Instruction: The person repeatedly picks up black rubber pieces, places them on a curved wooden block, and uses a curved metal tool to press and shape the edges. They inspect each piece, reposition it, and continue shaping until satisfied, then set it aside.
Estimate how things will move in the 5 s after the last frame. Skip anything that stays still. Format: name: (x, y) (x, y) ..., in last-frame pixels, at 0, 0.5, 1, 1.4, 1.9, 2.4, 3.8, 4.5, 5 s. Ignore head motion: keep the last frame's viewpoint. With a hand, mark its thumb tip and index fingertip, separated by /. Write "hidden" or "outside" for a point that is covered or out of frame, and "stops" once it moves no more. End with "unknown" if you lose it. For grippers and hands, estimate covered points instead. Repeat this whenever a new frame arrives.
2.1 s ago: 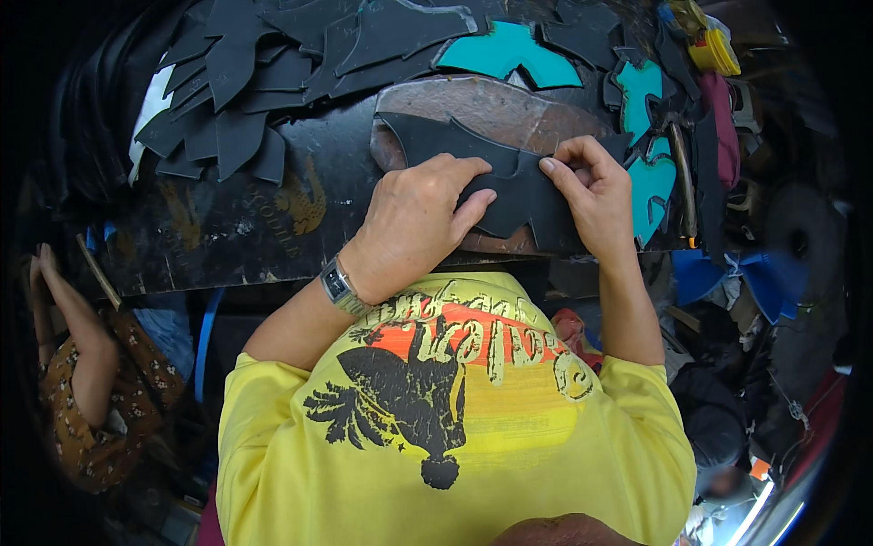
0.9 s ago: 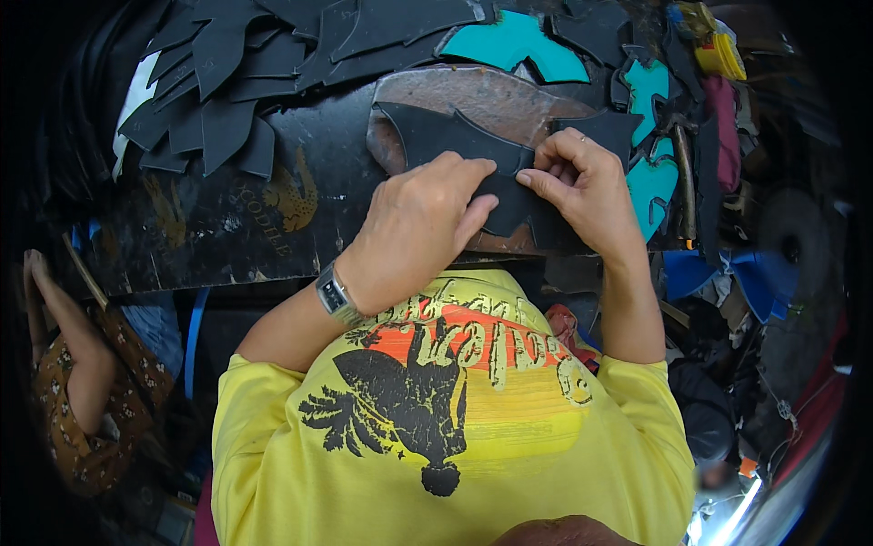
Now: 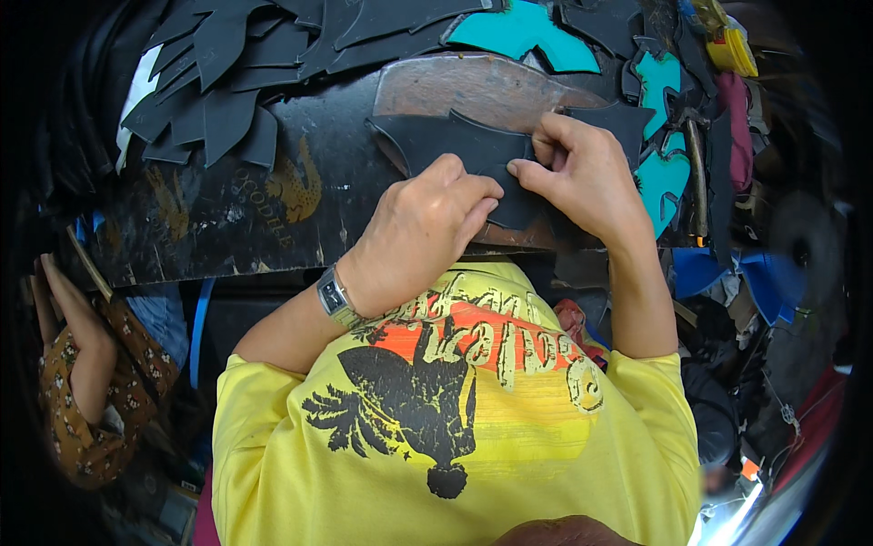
large black rubber piece with teal lining: (499, 171) (490, 172) (485, 155) (485, 159) (515, 173) (548, 177) (484, 216) (472, 203) (475, 203)
small black rubber piece: (617, 126) (617, 126) (617, 126) (617, 126) (617, 126) (597, 127) (570, 155) (555, 141) (553, 140)
left hand: (486, 205)/(492, 191) (475, 177)/(482, 127) (435, 181)/(455, 152) (444, 186)/(455, 153) (471, 226)/(488, 167) (522, 178)/(538, 144) (465, 177)/(496, 156) (443, 170)/(484, 149) (449, 177)/(483, 154)
right hand: (523, 170)/(555, 158) (506, 215)/(506, 159) (518, 206)/(494, 173) (508, 220)/(483, 180) (569, 186)/(582, 137) (602, 135)/(614, 90) (552, 195)/(580, 192) (534, 161)/(558, 162) (535, 161)/(558, 163)

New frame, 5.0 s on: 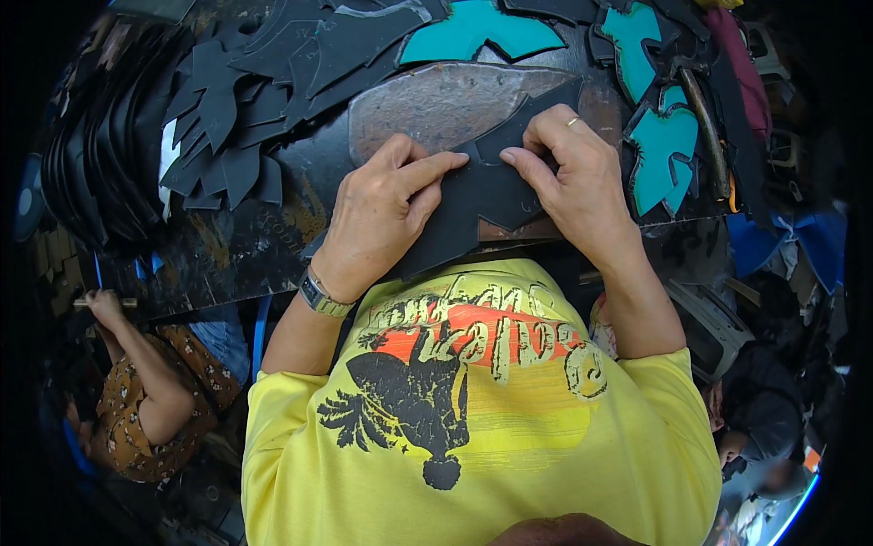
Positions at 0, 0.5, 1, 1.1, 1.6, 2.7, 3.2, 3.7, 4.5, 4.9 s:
large black rubber piece with teal lining: (460, 205) (462, 206) (465, 210) (466, 210) (467, 211) (470, 208) (475, 209) (477, 206) (490, 169) (504, 157)
small black rubber piece: (518, 127) (517, 128) (515, 133) (520, 128) (530, 122) (506, 65) (505, 59) (501, 54) (564, 74) (560, 77)
hammer with wooden handle: (704, 123) (704, 123) (704, 123) (704, 123) (704, 123) (704, 123) (704, 123) (704, 123) (704, 123) (697, 94)
left hand: (433, 185)/(459, 157) (431, 188)/(464, 155) (434, 211)/(477, 162) (438, 211)/(478, 161) (490, 167)/(503, 110) (490, 158)/(505, 94) (487, 165)/(502, 86) (482, 169)/(498, 92) (526, 126)/(562, 105) (527, 145)/(568, 110)
right hand: (510, 153)/(535, 149) (510, 151)/(534, 147) (522, 155)/(539, 143) (531, 165)/(542, 144) (536, 176)/(543, 102) (530, 155)/(600, 76) (530, 165)/(609, 92) (529, 148)/(566, 67) (658, 110)/(664, 106) (702, 117)/(708, 83)

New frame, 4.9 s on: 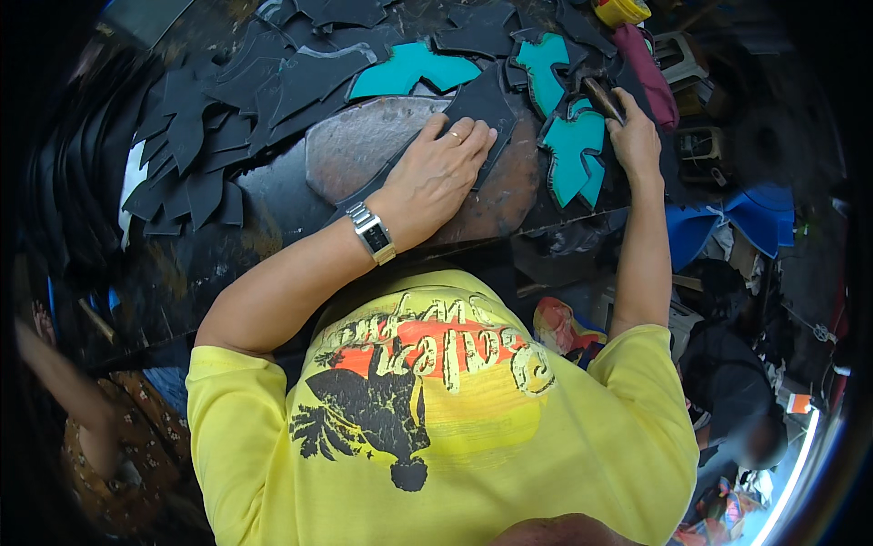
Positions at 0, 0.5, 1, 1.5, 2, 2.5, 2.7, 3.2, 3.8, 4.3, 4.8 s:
large black rubber piece with teal lining: (436, 177) (433, 169) (429, 177) (427, 179) (420, 180) (413, 181) (415, 184) (408, 186) (419, 181) stops
small black rubber piece: (482, 104) (480, 105) (476, 112) (476, 108) (467, 128) (470, 118) (467, 110) (472, 121) (477, 128) (485, 124) (485, 124)
hammer with wooden handle: (606, 104) (540, 153) (556, 128) (490, 164) (500, 135) (519, 100) (457, 143) (430, 180) (537, 163) (451, 189) (456, 197)
left hand: (455, 165)/(490, 131) (408, 219)/(422, 178) (406, 219)/(410, 179) (406, 214)/(409, 175) (378, 216)/(377, 168) (332, 233)/(298, 173) (332, 221)/(301, 162) (340, 209)/(316, 154) (344, 211)/(319, 151) (340, 197)/(326, 143) (345, 188)/(332, 136)
right hand: (613, 124)/(616, 93) (565, 167)/(576, 131) (560, 167)/(569, 121) (519, 177)/(522, 133) (530, 170)/(530, 123) (525, 157)/(525, 109) (488, 164)/(484, 116) (483, 206)/(467, 160) (524, 220)/(525, 163) (494, 222)/(491, 174) (488, 240)/(481, 191)

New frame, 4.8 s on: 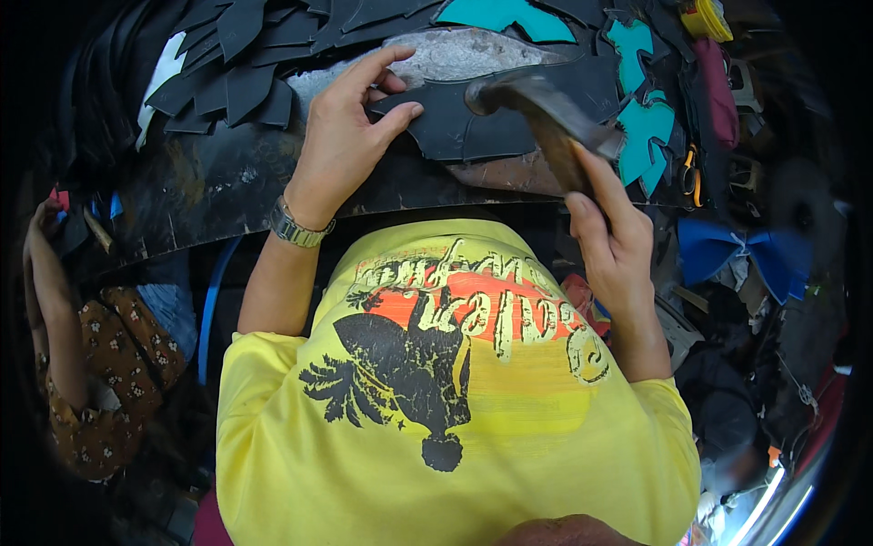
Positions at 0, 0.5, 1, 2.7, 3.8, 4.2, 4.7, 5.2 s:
large black rubber piece with teal lining: (494, 116) (498, 114) (496, 116) (448, 125) (390, 159) (719, 124) (700, 113) (700, 112)
small black rubber piece: (580, 85) (582, 90) (582, 89) (540, 104) hidden hidden hidden hidden
hammer with wooden handle: (557, 143) (508, 185) (550, 123) (630, 137) (603, 130) stops
left hand: (412, 111)/(412, 53) (413, 105)/(417, 57) (424, 106)/(428, 58) (349, 127)/(351, 87) (262, 244)/(190, 259) (309, 139)/(314, 97) (393, 138)/(402, 121) (395, 137)/(403, 122)
right hand: (558, 200)/(563, 148) (535, 230)/(534, 182) (567, 166)/(570, 122) (590, 186)/(612, 133) (470, 176)/(477, 101) (740, 132)/(755, 112) (718, 142)/(729, 139) (683, 148)/(717, 131)

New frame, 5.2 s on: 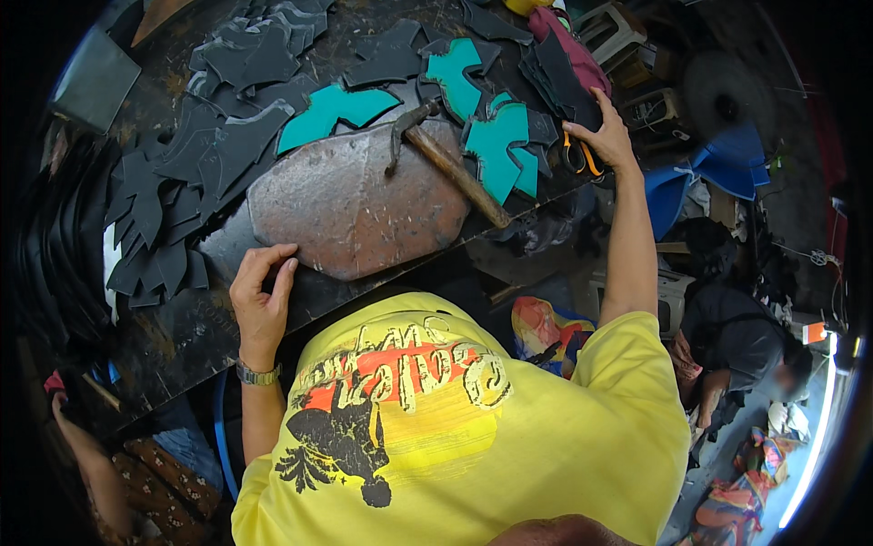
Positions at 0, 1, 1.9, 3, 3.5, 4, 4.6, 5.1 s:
stack of black and teal rubber pieces: (559, 89) (561, 90) (581, 82) (590, 79) (595, 76) (624, 75) (586, 97) (601, 81)
right hand: (566, 126)/(592, 89) (595, 102)/(591, 93) (593, 103)/(596, 89) (584, 107)/(589, 89) (589, 105)/(594, 85) (611, 102)/(614, 85) (571, 125)/(580, 97) (595, 110)/(595, 98)

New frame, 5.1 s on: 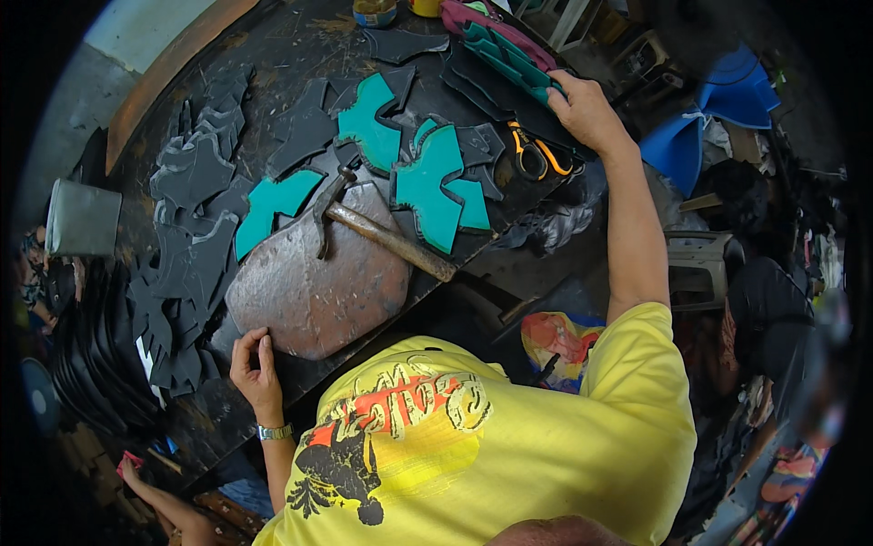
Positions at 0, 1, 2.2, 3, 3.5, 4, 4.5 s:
stack of black and teal rubber pieces: (513, 68) (522, 58) (510, 61) (512, 65) (514, 66) (501, 80) (498, 89)
right hand: (548, 93)/(546, 78) (565, 82)/(558, 66) (555, 86)/(537, 53) (552, 115)/(544, 92) (551, 110)/(548, 90) (549, 115)/(534, 99) (534, 126)/(538, 87)

